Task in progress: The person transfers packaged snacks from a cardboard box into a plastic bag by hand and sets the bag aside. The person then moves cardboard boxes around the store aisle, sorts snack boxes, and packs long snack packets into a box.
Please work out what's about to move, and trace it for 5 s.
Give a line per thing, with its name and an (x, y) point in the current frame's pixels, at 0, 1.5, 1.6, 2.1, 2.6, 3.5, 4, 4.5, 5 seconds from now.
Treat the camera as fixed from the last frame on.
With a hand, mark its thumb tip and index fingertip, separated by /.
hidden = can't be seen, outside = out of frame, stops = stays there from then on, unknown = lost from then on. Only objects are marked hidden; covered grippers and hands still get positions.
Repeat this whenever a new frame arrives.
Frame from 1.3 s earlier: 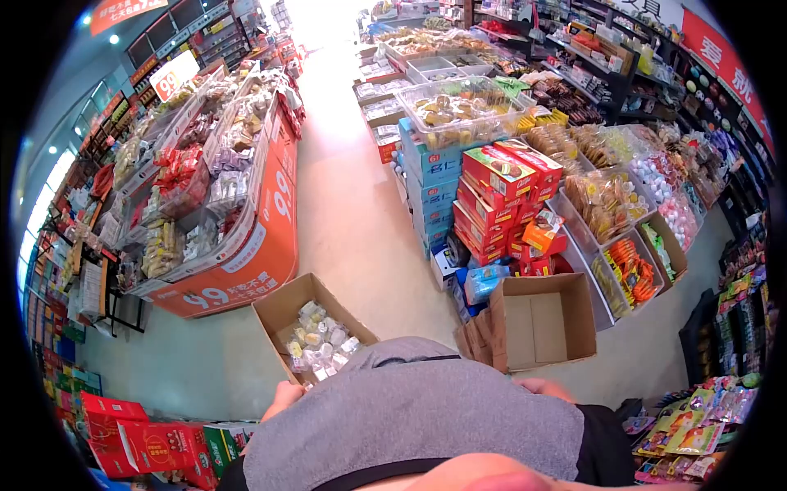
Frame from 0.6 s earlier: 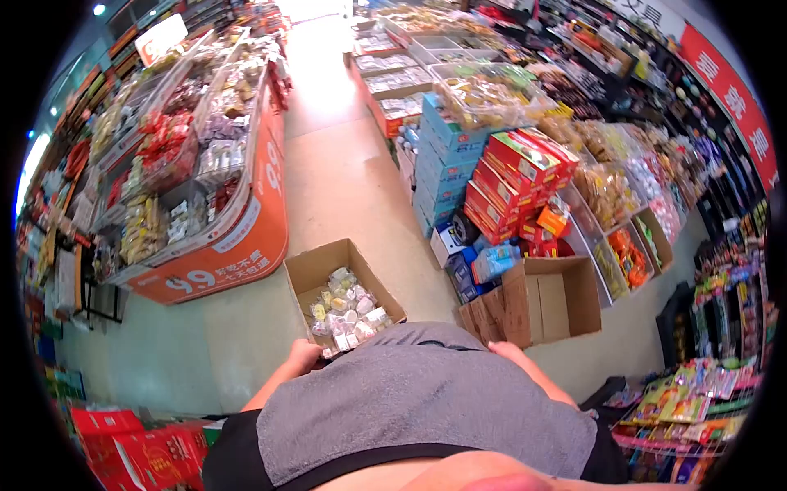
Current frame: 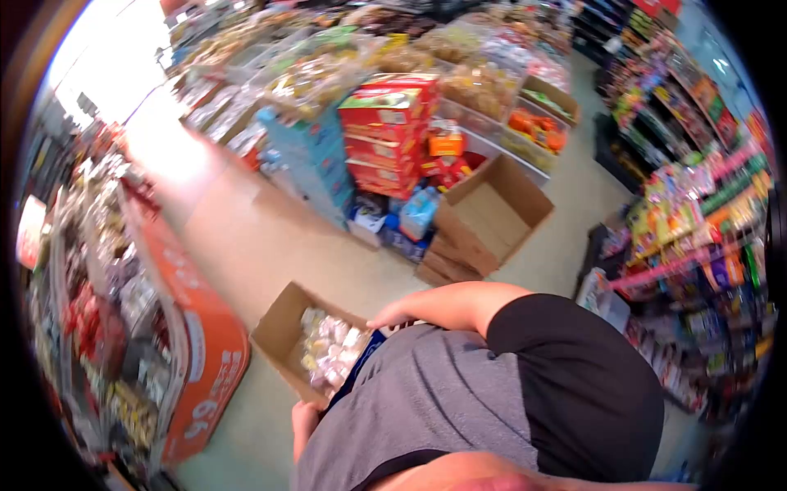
cardboard box of small wrapped snacks: (317, 346) (219, 390) (217, 388) (205, 361) (195, 209) (198, 104) (236, 95) (239, 85) (239, 85)
left hand: (318, 408)/(320, 401) (303, 410)/(300, 400) (300, 413)/(298, 403) (285, 412)/(284, 403) (260, 344)/(260, 337) (188, 168)/(193, 165) (236, 129)/(242, 128) (233, 140)/(237, 146) (275, 234)/(276, 234)
right hand: (367, 326)/(383, 327) (348, 333)/(335, 317) (342, 333)/(333, 318) (328, 330)/(313, 309) (285, 241)/(276, 227) (323, 172)/(327, 180) (349, 285)/(357, 297) (416, 258)/(417, 269) (494, 240)/(474, 256)

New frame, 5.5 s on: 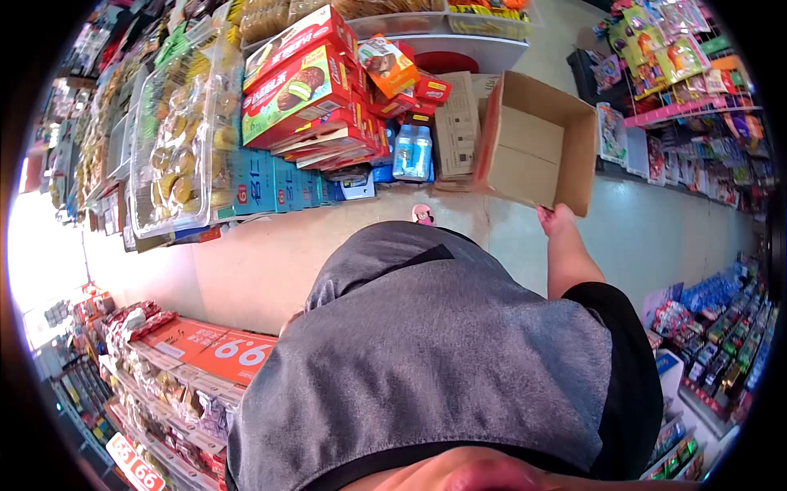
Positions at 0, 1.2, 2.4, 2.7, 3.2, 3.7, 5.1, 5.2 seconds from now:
empty open-top cardboard box: (536, 145) (623, 200) (620, 233) (620, 233) (618, 222) (619, 223) (615, 242) (616, 241)
printed cardboard carton with flaps: (460, 125) (460, 125) (459, 135) (466, 130) (502, 156) (498, 162) stops
clear bag of long red snack packets: hidden hidden hidden (494, 118) (533, 156) (519, 156) stops
left hand: (309, 319)/(311, 310) (403, 298)/(401, 292) (499, 137)/(472, 132) (514, 138)/(504, 142) (532, 195)/(527, 199) (515, 189)/(509, 187) (507, 190)/(510, 178) (511, 186)/(512, 175)
right hand: (555, 205)/(548, 202) (629, 251)/(624, 248) (625, 293)/(619, 290) (621, 293)/(614, 290) (622, 283)/(613, 282) (621, 286)/(615, 283) (610, 303)/(604, 301) (611, 302)/(604, 300)

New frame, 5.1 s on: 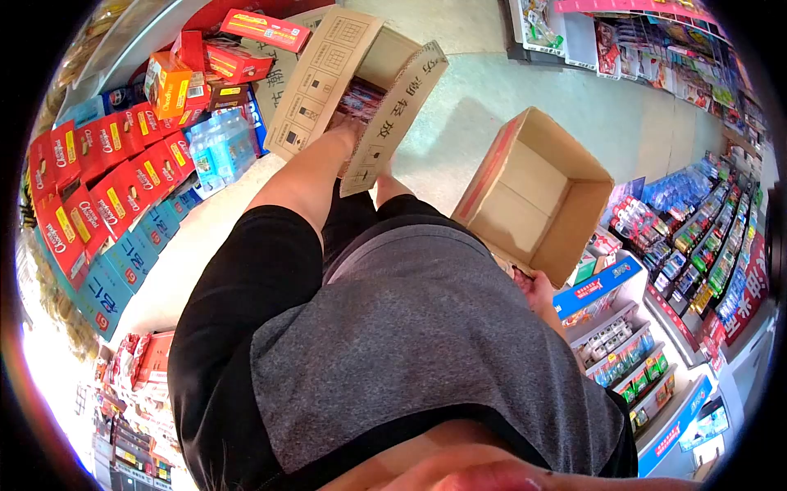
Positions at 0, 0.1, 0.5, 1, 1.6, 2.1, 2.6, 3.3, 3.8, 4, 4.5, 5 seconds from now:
empty open-top cardboard box: (535, 196) (535, 197) (533, 191) (538, 165) (535, 157) (536, 178) (536, 3) hidden hidden hidden hidden hidden
printed cardboard carton with flaps: (357, 98) (356, 99) (348, 103) (352, 106) (361, 117) (367, 307) (360, 352) (366, 339) (365, 361) (370, 359) (395, 347) (386, 364)
clear bag of long red snack packets: (360, 102) (361, 102) (348, 110) (347, 128) (335, 149) (353, 340) (362, 359) (377, 388) (372, 409) (376, 412) hidden hidden
left hand: (351, 149)/(358, 124) (353, 145)/(358, 123) (348, 149)/(346, 144) (334, 176)/(333, 171) (347, 205)/(351, 200) (396, 361)/(395, 357) (396, 381)/(395, 378) (431, 368)/(426, 369) (474, 379)/(467, 381) (474, 392)/(467, 391) (486, 404)/(481, 398) (479, 419)/(473, 414)
right hand: (530, 271)/(522, 266) (530, 272)/(521, 266) (529, 262)/(520, 257) (539, 235)/(530, 232) (543, 225)/(535, 221) (548, 224)/(541, 222) (588, 137)/(574, 131) unknown

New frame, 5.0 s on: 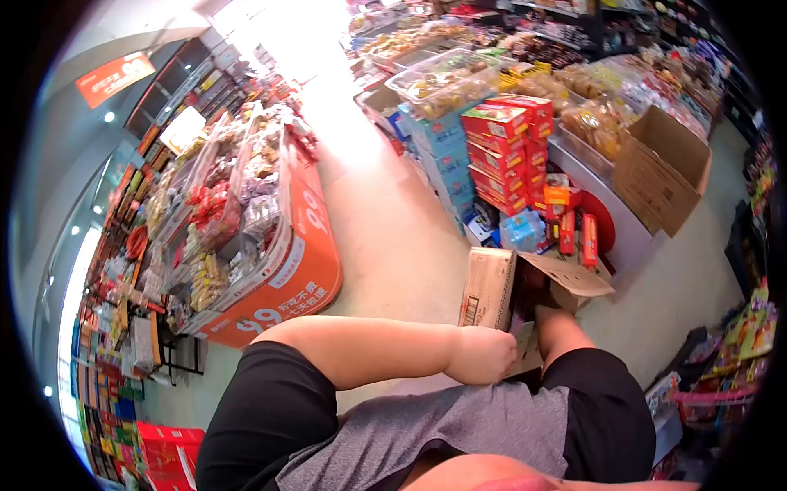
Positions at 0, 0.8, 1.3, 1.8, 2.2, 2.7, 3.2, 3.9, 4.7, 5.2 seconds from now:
printed cardboard carton with flaps: (519, 295) (607, 277) (563, 113) (667, 73) (685, 136) (647, 125) stops
clear bag of long red snack packets: hidden (712, 315) hidden (757, 293) (745, 271) (671, 204) (502, 268) (519, 286) (498, 304) (487, 309)
left hand: (484, 372)/(487, 366) (572, 280)/(587, 284) outside (672, 57)/(682, 60) (688, 129)/(703, 116) (619, 209)/(626, 214) (493, 228)/(510, 248) (524, 259)/(540, 274) (495, 280)/(511, 276) (489, 283)/(504, 279)
right hand: (527, 315)/(536, 309) (748, 337)/(744, 340) unknown

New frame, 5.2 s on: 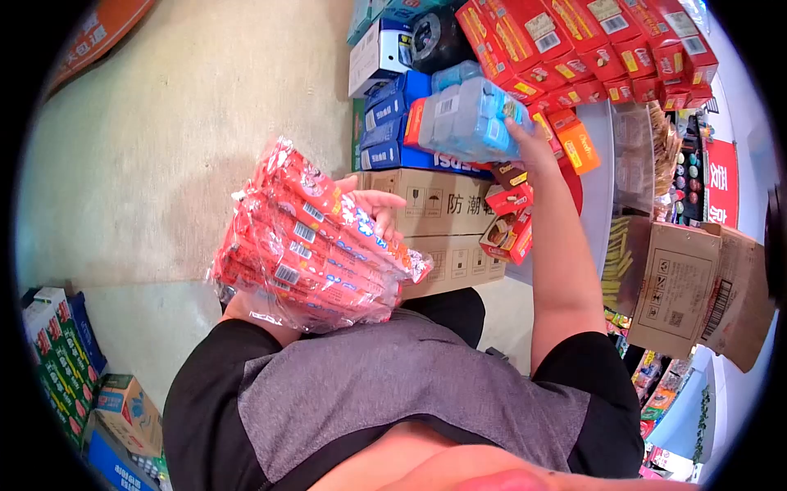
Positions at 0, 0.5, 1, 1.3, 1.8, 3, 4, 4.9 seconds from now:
clear bag of long red snack packets: (314, 249) (318, 243) (314, 246) (305, 243) (325, 264) (338, 272) stops
shrink-wrapped pack of blue bottles: (473, 120) (467, 123) (452, 130) (369, 134) (340, 126) (335, 122) stops
orange snack box: (577, 146) (577, 146) (577, 146) (577, 146) (577, 146) (607, 192) (479, 170) (479, 170)
red Chocopai box with pink corner: (547, 133) (547, 133) (547, 133) (547, 133) (547, 133) hidden (534, 129) (466, 118)
left hand: (360, 178)/(409, 203) (375, 180)/(418, 212) (368, 180)/(415, 210) (357, 182)/(406, 212) (343, 197)/(394, 238) (363, 193)/(412, 223) stops
right hand: (508, 116)/(521, 121) (512, 128)/(509, 134) (483, 107)/(498, 84) (397, 102)/(397, 83) (345, 158)/(339, 140) (630, 232)/(640, 215) (564, 143)/(554, 148) (484, 158)/(482, 160)

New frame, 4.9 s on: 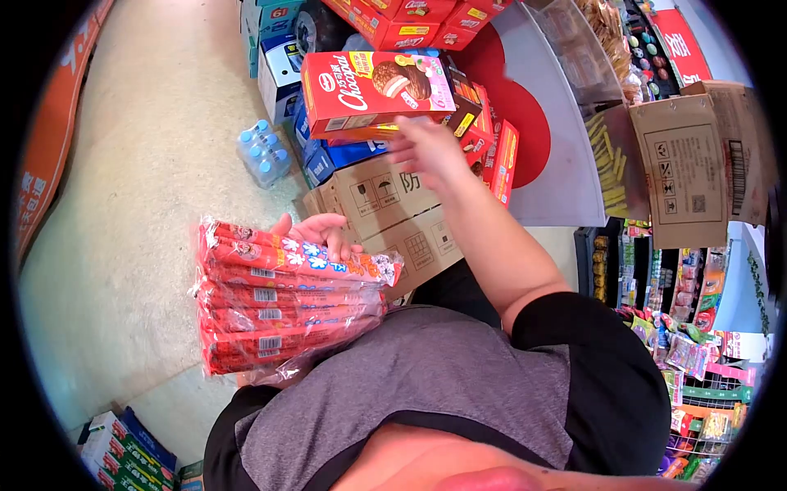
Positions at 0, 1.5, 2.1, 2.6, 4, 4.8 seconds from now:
red Chocopai box with pink corner: (376, 90) (364, 117) stops
brown chocolate snack box: (462, 104) (491, 98) (383, 64) (335, 84) stops
red chocolate pie box: (478, 133) (478, 133) (478, 133) (468, 124) (411, 44) (411, 44)
right hand: (402, 118)/(406, 121) (518, 92)/(504, 98) (384, 100)/(379, 112) (473, 117)/(486, 120) (430, 106)/(397, 105) (279, 152)/(309, 117)

